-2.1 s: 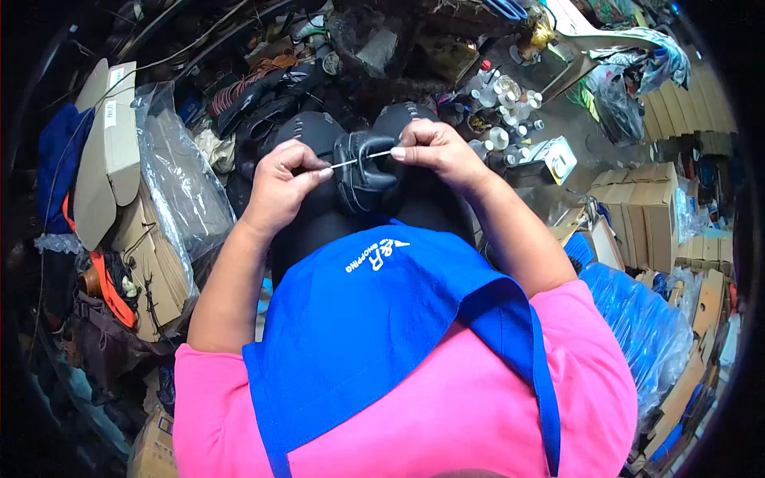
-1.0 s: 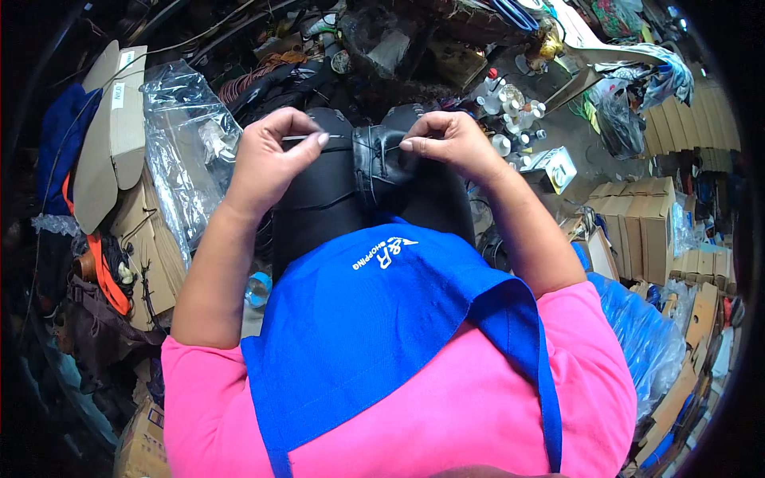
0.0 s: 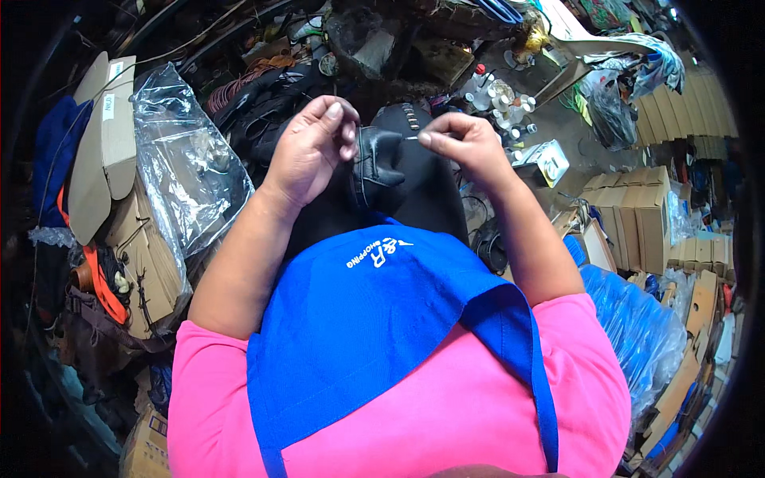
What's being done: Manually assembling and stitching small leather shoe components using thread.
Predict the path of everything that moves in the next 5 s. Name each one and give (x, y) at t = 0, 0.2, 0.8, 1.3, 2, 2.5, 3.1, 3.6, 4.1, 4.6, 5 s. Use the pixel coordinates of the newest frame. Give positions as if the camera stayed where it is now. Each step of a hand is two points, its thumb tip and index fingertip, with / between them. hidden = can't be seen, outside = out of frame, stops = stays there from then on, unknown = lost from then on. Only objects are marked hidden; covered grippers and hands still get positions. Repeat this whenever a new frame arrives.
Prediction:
sewing needle with thread: (333, 93) (315, 83) (317, 92) (332, 116) (352, 148) (353, 146) (342, 139) (352, 146) (348, 144) (345, 142) hidden
sewing needle with thread: (412, 139) (392, 114) hidden hidden hidden hidden hidden hidden hidden hidden hidden
left hand: (337, 104)/(353, 115) (315, 91)/(337, 97) (320, 101)/(330, 108) (331, 111)/(347, 100) (340, 151)/(343, 139) (345, 149)/(352, 138) (326, 144)/(329, 135) (336, 148)/(345, 137) (339, 148)/(347, 140) (334, 144)/(337, 136) (332, 147)/(340, 137)
right hand: (425, 140)/(424, 140) (413, 92)/(397, 102) (400, 96)/(392, 116) (399, 102)/(380, 101) (385, 145)/(377, 130) (388, 151)/(381, 135) (395, 140)/(390, 133) (389, 146)/(381, 138) (389, 154)/(387, 145) (389, 156)/(388, 156) (387, 138)/(386, 139)

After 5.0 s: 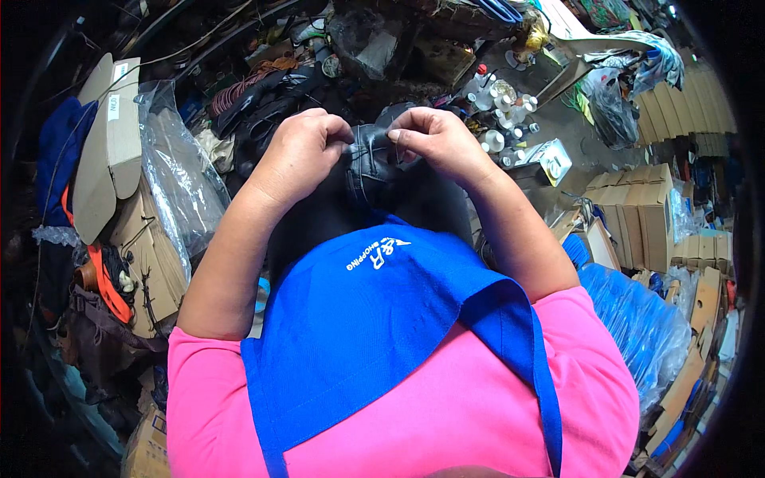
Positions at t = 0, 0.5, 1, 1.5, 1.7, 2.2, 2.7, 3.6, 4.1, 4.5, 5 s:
small black leather shoe: (374, 165) (377, 165) (383, 165) (366, 147) (355, 140) (377, 189) (346, 164) (353, 164) (360, 155) (367, 156) (365, 163)
sewing needle with thread: hidden hidden hidden hidden hidden hidden (324, 148) (379, 156) (403, 161) (433, 155) hidden
left hand: (335, 145)/(343, 135) (346, 146)/(352, 137) (354, 142)/(361, 136) (414, 206)/(409, 198) (393, 181)/(390, 173) (357, 190)/(372, 172) (306, 151)/(308, 134) (328, 151)/(323, 151) (363, 188)/(351, 119) (366, 185)/(360, 107) (347, 138)/(344, 129)
right hand: (390, 136)/(389, 137) (400, 150)/(399, 154) (401, 148)/(400, 152) (404, 117)/(399, 122) (391, 109)/(374, 99) (382, 165)/(376, 153) (366, 162)/(367, 144) (374, 165)/(372, 156) (434, 166)/(427, 160) (449, 162)/(452, 156) (443, 139)/(438, 119)

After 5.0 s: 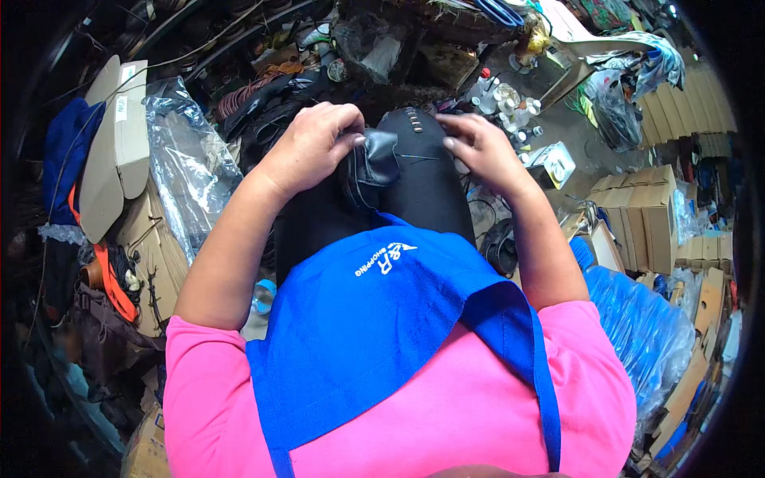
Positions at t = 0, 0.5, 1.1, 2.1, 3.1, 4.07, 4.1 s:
left hand: (353, 141)/(350, 133) (349, 121)/(350, 99) (357, 167)/(361, 129) (364, 166)/(367, 134) (362, 170)/(366, 138) (387, 180)/(405, 157) (393, 182)/(412, 165)
right hand: (447, 142)/(442, 123) (376, 124)/(373, 125) (406, 144)/(396, 135) (408, 165)/(415, 166) (396, 184)/(404, 193) (421, 137)/(417, 139) (422, 150)/(418, 147)

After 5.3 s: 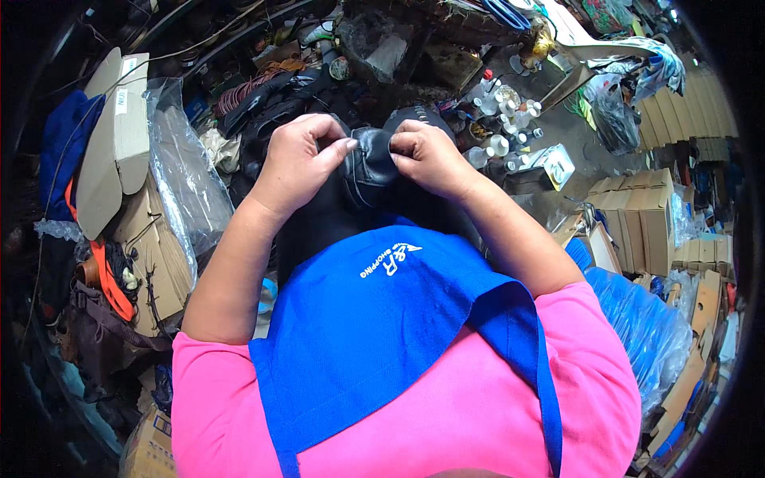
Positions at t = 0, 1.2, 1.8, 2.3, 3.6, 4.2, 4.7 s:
left hand: (350, 144)/(337, 143) (350, 138)/(337, 128) (352, 160)/(342, 157) (374, 192)/(364, 127) (355, 158)/(343, 149) (355, 160)/(343, 157) (355, 163)/(344, 144)
right hand: (390, 161)/(388, 150) (388, 168)/(385, 155) (381, 161)/(380, 155) (396, 160)/(399, 150) (395, 164)/(390, 154) (407, 178)/(402, 171) (389, 159)/(390, 152)

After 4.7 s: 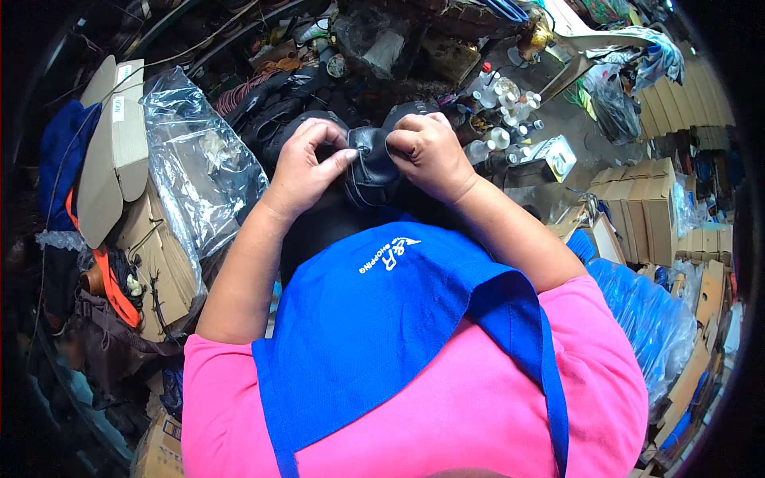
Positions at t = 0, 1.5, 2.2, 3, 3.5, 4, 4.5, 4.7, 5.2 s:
small black leather shoe: (371, 166) (364, 157) (366, 157) (361, 136) (403, 180) (397, 188) (392, 192) (393, 190) (397, 185)
sewing needle with thread: hidden hidden (406, 150) (392, 98) (400, 124) (407, 147) (417, 134) (428, 131) (412, 126)
left hand: (355, 160)/(343, 142) (379, 187)/(350, 107) (375, 185)/(355, 109) (395, 153)/(334, 103) (357, 179)/(357, 169) (379, 166)/(388, 156) (373, 175)/(370, 164) (377, 173)/(372, 159) (349, 154)/(355, 140)
right hand: (389, 155)/(390, 148) (388, 159)/(387, 147) (428, 157)/(428, 149) (412, 67)/(397, 71) (418, 155)/(400, 142) (415, 159)/(402, 147) (420, 156)/(407, 151) (425, 146)/(414, 148) (418, 143)/(404, 140)

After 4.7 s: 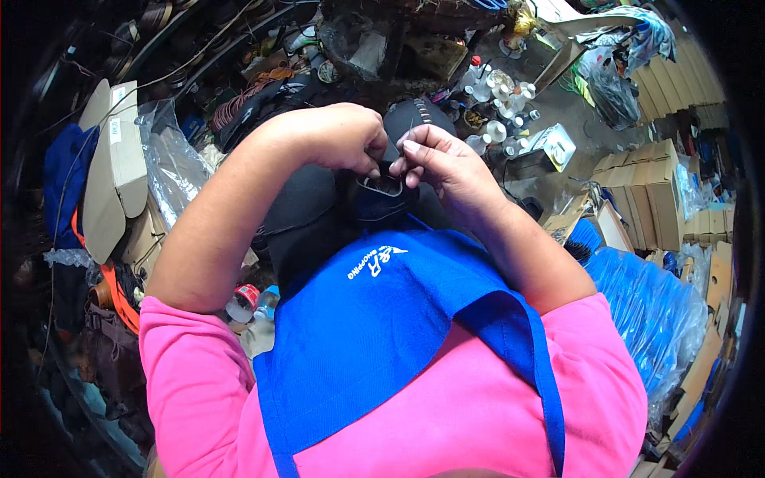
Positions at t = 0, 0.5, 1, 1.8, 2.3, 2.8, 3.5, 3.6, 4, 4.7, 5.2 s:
sewing needle with thread: (410, 129) (394, 126) (363, 162) (374, 132) (382, 113) (407, 136) (393, 157) (389, 155) stops
left hand: (366, 175)/(360, 162) (334, 159)/(339, 145) (365, 142)/(361, 121) (375, 172)/(376, 165) (385, 171)/(385, 165) (394, 171)/(394, 175) (382, 170)/(384, 169) (382, 168)/(383, 170) (379, 167)/(378, 171) (382, 165)/(385, 162) (383, 168)/(383, 168)
right hand: (408, 144)/(398, 147) (400, 142)/(388, 141) (377, 172)/(377, 169) (389, 160)/(382, 156) (381, 133)/(383, 136) (414, 112)/(410, 121) (410, 160)/(406, 153) (409, 157)/(410, 152) (403, 149)/(411, 146) (409, 155)/(410, 145) (405, 158)/(415, 154)

